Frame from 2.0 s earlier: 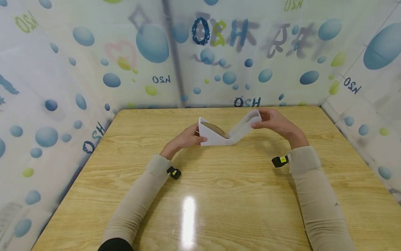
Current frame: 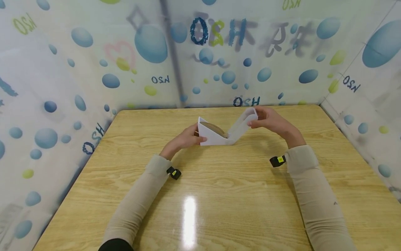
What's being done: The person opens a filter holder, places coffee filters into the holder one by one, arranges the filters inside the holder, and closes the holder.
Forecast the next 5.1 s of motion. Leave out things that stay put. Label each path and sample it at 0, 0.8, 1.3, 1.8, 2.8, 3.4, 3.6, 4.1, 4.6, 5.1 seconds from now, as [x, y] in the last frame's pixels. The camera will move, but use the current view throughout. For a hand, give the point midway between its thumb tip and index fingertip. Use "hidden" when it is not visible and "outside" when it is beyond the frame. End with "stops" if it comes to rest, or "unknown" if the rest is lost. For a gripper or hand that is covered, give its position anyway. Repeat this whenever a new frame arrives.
right hand: [243, 119] [242, 119] [242, 119] [242, 119] [241, 118] [240, 118] [240, 119] [239, 120] [236, 120] [234, 121]

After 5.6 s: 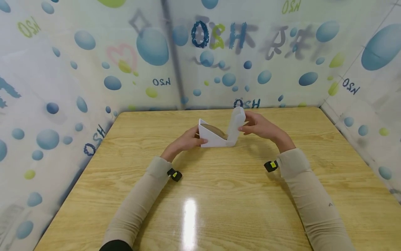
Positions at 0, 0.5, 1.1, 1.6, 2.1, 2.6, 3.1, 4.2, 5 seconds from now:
translucent hinged filter holder lid: [236, 124] [236, 124] [234, 124] [233, 124] [232, 125] [231, 124] [230, 124] [227, 125] [224, 126]
right hand: [234, 122] [233, 123] [231, 125] [230, 126] [229, 127] [228, 128] [227, 130] [226, 134] [225, 136]

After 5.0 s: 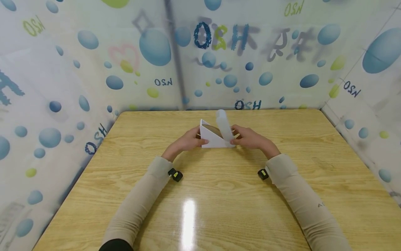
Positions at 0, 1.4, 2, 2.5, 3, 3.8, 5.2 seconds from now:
translucent hinged filter holder lid: [225, 126] [224, 126] [222, 127] [221, 128] [219, 129] [218, 130] [216, 132]

